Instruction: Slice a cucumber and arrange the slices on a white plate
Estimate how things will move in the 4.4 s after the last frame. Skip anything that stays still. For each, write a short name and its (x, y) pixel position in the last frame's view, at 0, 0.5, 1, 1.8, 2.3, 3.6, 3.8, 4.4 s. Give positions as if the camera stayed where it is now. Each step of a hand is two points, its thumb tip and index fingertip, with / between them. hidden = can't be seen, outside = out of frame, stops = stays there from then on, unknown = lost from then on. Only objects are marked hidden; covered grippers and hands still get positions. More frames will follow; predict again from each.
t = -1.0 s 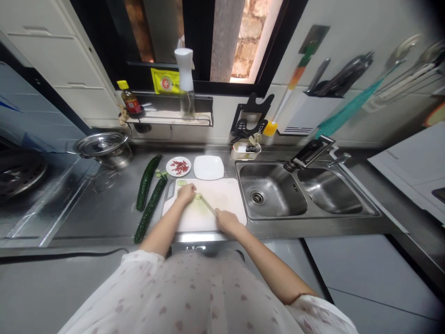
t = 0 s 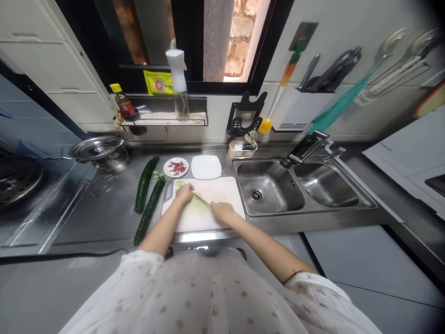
kitchen cleaver: (206, 202) (207, 203) (210, 207) (222, 197) (221, 198) (221, 198) (220, 198) (224, 200)
cucumber slice: (197, 196) (197, 196) (198, 196) (198, 196) (199, 196) (178, 204) stops
left hand: (193, 193)/(193, 190) (192, 193)/(193, 190) (193, 193)/(193, 190) (194, 195)/(195, 196) (194, 194)/(196, 194) (174, 207)/(175, 204) (174, 207)/(174, 203) (175, 196)/(175, 193)
right hand: (216, 209)/(213, 208) (216, 209)/(213, 208) (218, 214)/(215, 212) (228, 206)/(227, 203) (226, 207)/(227, 203) (226, 210)/(227, 198) (226, 211)/(227, 198) (230, 212)/(230, 214)

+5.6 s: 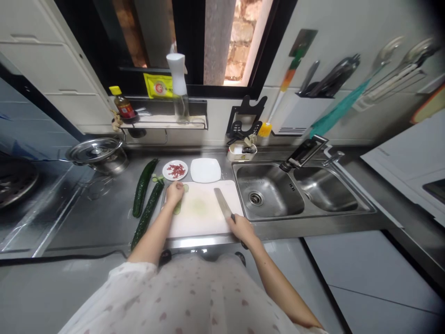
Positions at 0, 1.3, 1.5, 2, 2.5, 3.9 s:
kitchen cleaver: (224, 205) (213, 213) stops
cucumber slice: (185, 187) (200, 200) stops
left hand: (184, 188)/(183, 185) (194, 197)/(194, 195) stops
right hand: (229, 217)/(232, 220) (221, 225)/(224, 227) (221, 225)/(224, 227) (221, 227)/(224, 228) (219, 225)/(222, 226) (219, 223)/(221, 224)

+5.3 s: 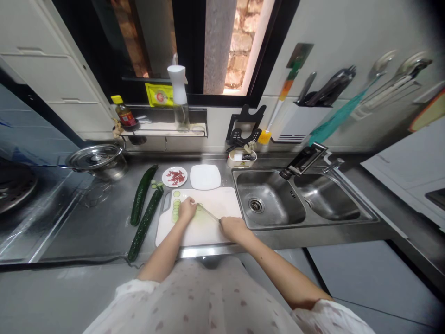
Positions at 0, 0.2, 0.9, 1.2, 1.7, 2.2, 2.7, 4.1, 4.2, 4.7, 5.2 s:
kitchen cleaver: (212, 214) (212, 214) (212, 215) (212, 215) (213, 217) (219, 224) (228, 211) stops
cucumber slice: (199, 207) (199, 206) (199, 207) (199, 207) (199, 207) (200, 207) (200, 207) (185, 223) (181, 222) (176, 220) (176, 222)
left hand: (195, 204)/(194, 202) (195, 204)/(194, 202) (195, 204)/(194, 202) (195, 204)/(194, 202) (194, 204)/(194, 203) (194, 205)/(194, 202) (196, 208)/(197, 203) (183, 222)/(181, 223) (178, 221)/(177, 222) (173, 221)/(171, 221) (172, 220)/(171, 217)
right hand: (221, 224)/(223, 225) (222, 224)/(223, 225) (221, 225)/(223, 226) (221, 224)/(223, 225) (221, 227)/(224, 229) (228, 235)/(230, 237) (231, 224)/(233, 228) stops

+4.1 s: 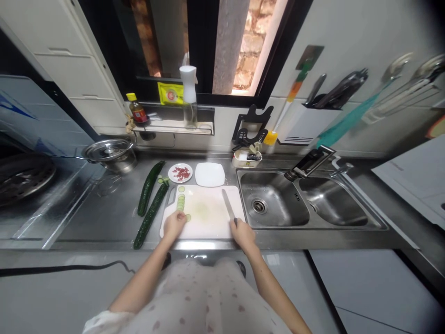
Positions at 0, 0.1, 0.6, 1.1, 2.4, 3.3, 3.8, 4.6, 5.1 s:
kitchen cleaver: (229, 206) (228, 206) (228, 205) (228, 206) (228, 206) (227, 207) (214, 220) stops
cucumber slice: (181, 189) (181, 189) (181, 189) (181, 189) (193, 196) (200, 203) stops
left hand: (186, 216)/(184, 218) (182, 215)/(180, 216) (176, 215)/(175, 215) (175, 214)/(175, 211) (191, 193)/(193, 192) (196, 199)/(196, 199) stops
right hand: (232, 220)/(235, 224) (232, 220)/(235, 224) (232, 220)/(234, 225) (232, 220)/(234, 225) (232, 221)/(234, 225) (231, 221)/(234, 225) (220, 233)/(224, 235) stops

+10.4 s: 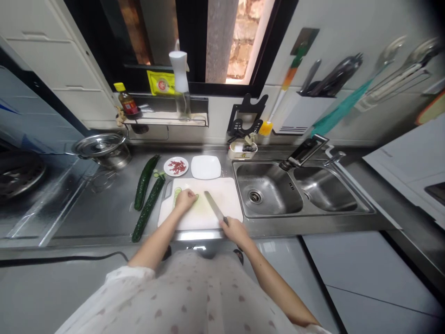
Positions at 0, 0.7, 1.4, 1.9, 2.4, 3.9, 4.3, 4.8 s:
kitchen cleaver: (216, 208) (213, 204) (230, 196) (230, 196) (231, 196) (229, 202) stops
cucumber slice: (195, 197) (178, 212) (175, 213) (176, 214) (176, 214) hidden hidden hidden
left hand: (197, 196)/(193, 197) (174, 212)/(173, 212) (173, 213)/(171, 214) (173, 213)/(172, 213) (172, 213)/(171, 212) (194, 178)/(192, 178) stops
right hand: (221, 220)/(224, 224) (219, 217)/(222, 220) (232, 205)/(232, 208) (233, 204)/(232, 208) (234, 207)/(238, 203) (222, 176)/(222, 177) stops

